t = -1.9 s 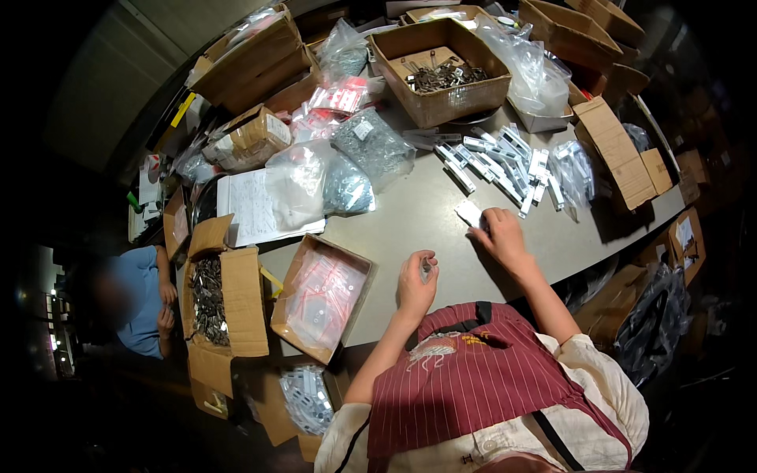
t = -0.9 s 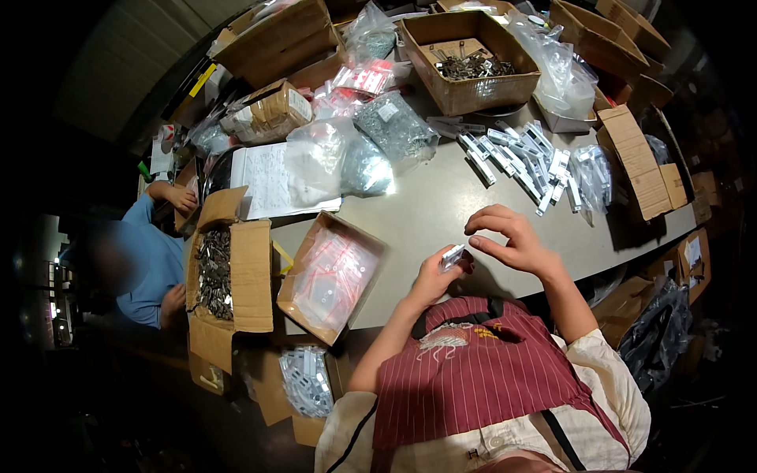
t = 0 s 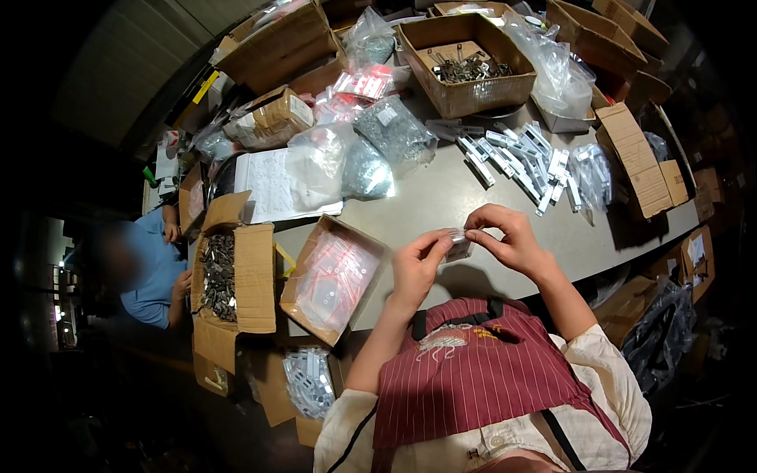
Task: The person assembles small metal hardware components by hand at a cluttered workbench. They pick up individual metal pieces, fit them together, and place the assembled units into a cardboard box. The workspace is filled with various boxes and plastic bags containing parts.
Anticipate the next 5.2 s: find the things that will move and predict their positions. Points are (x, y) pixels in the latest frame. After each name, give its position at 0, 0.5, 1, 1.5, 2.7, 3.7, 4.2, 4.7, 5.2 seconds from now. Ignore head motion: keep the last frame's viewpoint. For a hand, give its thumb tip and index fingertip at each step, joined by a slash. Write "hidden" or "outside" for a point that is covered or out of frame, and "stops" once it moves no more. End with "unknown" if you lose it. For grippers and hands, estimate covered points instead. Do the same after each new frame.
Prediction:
pair of white metal latch plates: (458, 247) (452, 266) (441, 268) (370, 279) hidden hidden hidden hidden hidden
small clear zip bag: (457, 246) (451, 264) (440, 265) (370, 279) hidden hidden hidden hidden hidden
small clear zip bag: hidden hidden hidden hidden hidden (434, 260) (452, 276) (447, 255) (436, 240)
left hand: (448, 240)/(451, 230) (439, 229)/(442, 229) (422, 228)/(425, 230) (344, 245)/(353, 241) (285, 368)/(281, 363) (429, 276)/(429, 274) (433, 256)/(429, 258) (450, 255)/(436, 249) (434, 247)/(429, 228)
right hand: (471, 235)/(472, 228) (453, 236)/(456, 221) (435, 240)/(444, 233) (406, 231)/(409, 236) (352, 253)/(356, 252) (436, 270)/(424, 244) (466, 275)/(463, 272) (473, 254)/(457, 234) (464, 257)/(438, 246)

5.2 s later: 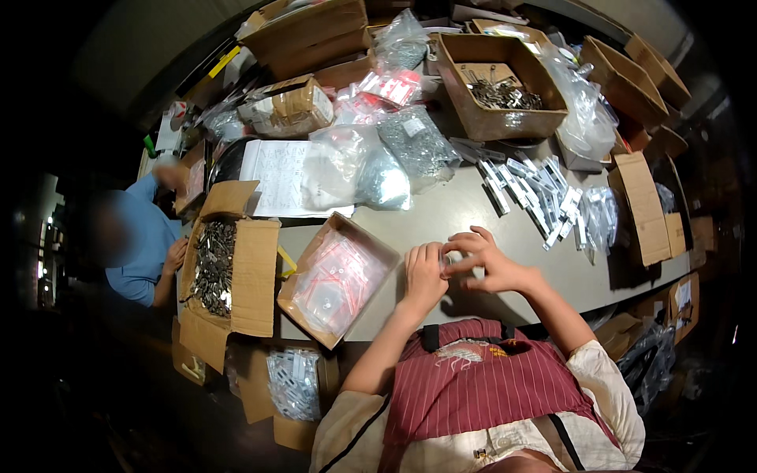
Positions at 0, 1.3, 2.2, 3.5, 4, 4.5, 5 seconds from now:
small clear zip bag: (447, 261) (424, 272) (430, 280) (445, 275) (461, 274) (468, 274) (467, 271)
left hand: (443, 267)/(441, 248) (431, 272)/(428, 258) (435, 283)/(434, 267) (452, 281)/(451, 265) (470, 285)/(468, 266) (471, 283)/(472, 269) (476, 279)/(476, 269)
right hand: (473, 282)/(449, 268) (484, 247)/(481, 223) (490, 258)/(481, 239) (504, 257)/(492, 243) (502, 264)/(504, 257) (486, 277)/(485, 268) (484, 247)/(491, 245)

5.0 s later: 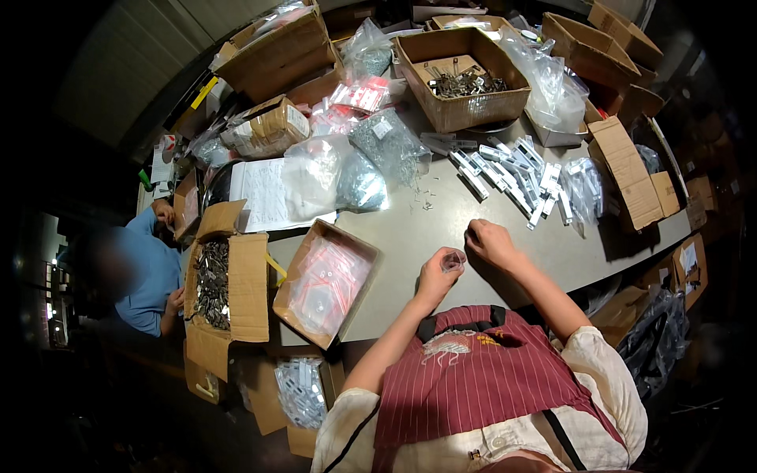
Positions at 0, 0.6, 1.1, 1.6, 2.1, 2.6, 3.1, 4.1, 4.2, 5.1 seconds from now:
small clear zip bag: (452, 261) (444, 262) (443, 260) (438, 258) (443, 252) (454, 282) (442, 282) (420, 294) (415, 292) (423, 285)
pair of white metal latch plates: hidden hidden (483, 243) (462, 254) (470, 240) (461, 247) (437, 272) (421, 295) (415, 295) hidden
white metal latch plate: hidden hidden (470, 218) (473, 234) stops
left hand: (462, 268)/(460, 257) (456, 265)/(453, 255) (456, 264)/(453, 255) (454, 256)/(451, 251) (460, 257)/(459, 247) (472, 278)/(477, 271) (448, 264)/(457, 256) (431, 297)/(441, 267) (427, 297)/(435, 277) (410, 271)/(408, 268)
right hand: (467, 236)/(473, 232) (470, 188)/(479, 175) (492, 245)/(482, 243) (477, 260)/(468, 261) (490, 244)/(481, 240) (464, 225)/(460, 221) (444, 242)/(437, 238) (429, 288)/(421, 282) (422, 288)/(415, 282) (418, 279)/(416, 266)

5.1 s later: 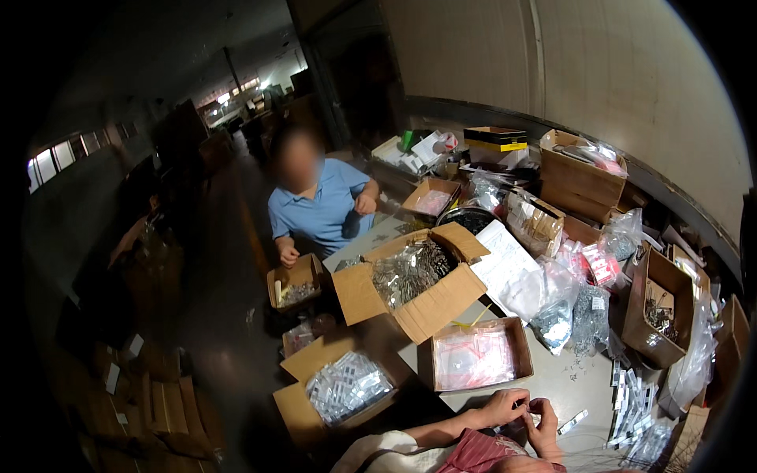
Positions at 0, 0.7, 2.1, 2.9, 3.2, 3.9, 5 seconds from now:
small clear zip bag: (520, 420) (523, 423) (518, 422) (519, 425) (515, 422) (508, 418) (338, 373)
pair of white metal latch plates: hidden hidden (516, 425) (517, 430) (513, 427) (507, 420) (338, 373)
left hand: (525, 404)/(525, 400) (525, 409)/(525, 403) (523, 404)/(519, 401) (526, 408)/(524, 406) (520, 402)/(517, 400) (514, 397)/(515, 398) (344, 377)/(347, 370)
right hand: (524, 413)/(532, 405) (527, 412)/(531, 412) (529, 414)/(530, 415) (529, 415)/(531, 416) (526, 415)/(530, 416) (522, 423)/(524, 424) (541, 409)/(537, 414)

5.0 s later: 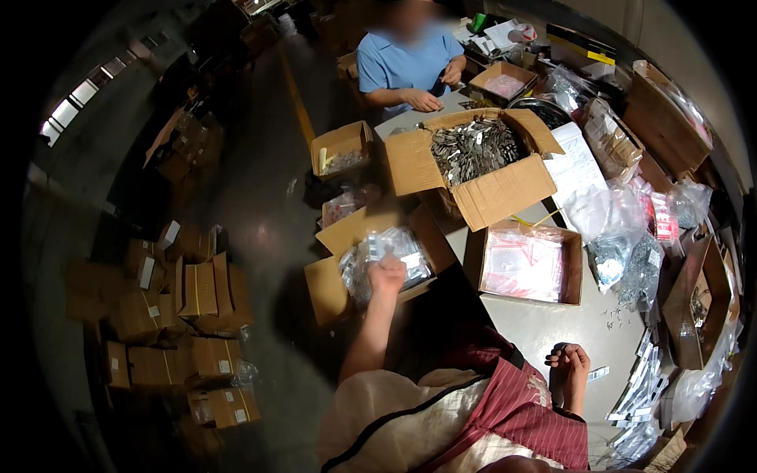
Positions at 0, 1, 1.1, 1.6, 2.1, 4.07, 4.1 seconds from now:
small clear zip bag: hidden (541, 251) (541, 251) (563, 324) (549, 353) (549, 339) (546, 336)
left hand: (382, 253)/(386, 246) (539, 265)/(535, 261) (540, 264)/(537, 260) (557, 325)/(554, 319) (558, 329)/(563, 328) (541, 336)/(555, 331) (542, 335)/(554, 331)
right hand: (570, 346)/(565, 350) (563, 353)/(558, 355) (563, 352)/(558, 354) (563, 336)/(575, 325) (560, 351)/(563, 351) (555, 362)/(558, 344) (562, 357)/(565, 341)

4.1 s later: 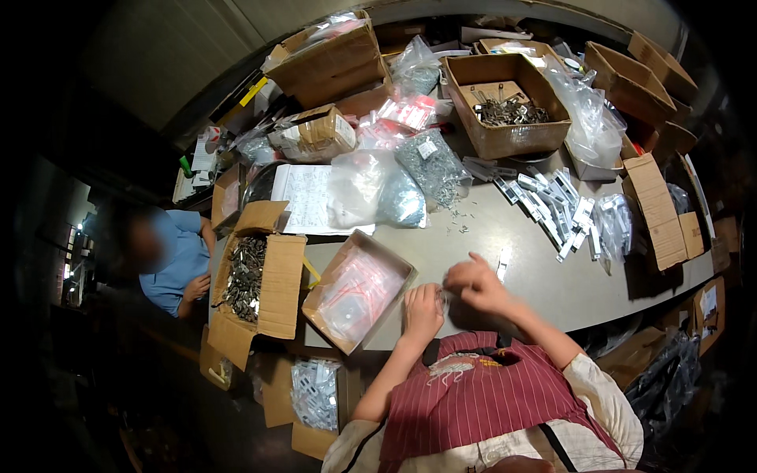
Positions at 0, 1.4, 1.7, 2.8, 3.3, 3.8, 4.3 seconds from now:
small clear zip bag: (440, 299) (449, 289) (464, 287) (434, 295) (442, 295) (435, 294) (435, 297)
white metal latch plate: hidden hidden hidden hidden hidden (532, 246) (510, 271)
left hand: (437, 302)/(438, 290) (451, 289)/(452, 280) (471, 292)/(467, 279) (443, 292)/(438, 279) (453, 294)/(446, 283) stops
right hand: (464, 295)/(450, 286) (479, 257)/(479, 259) (474, 282)/(469, 277) (461, 273)/(467, 264) (478, 278)/(470, 264) (530, 268)/(531, 259) (510, 263)/(518, 255)

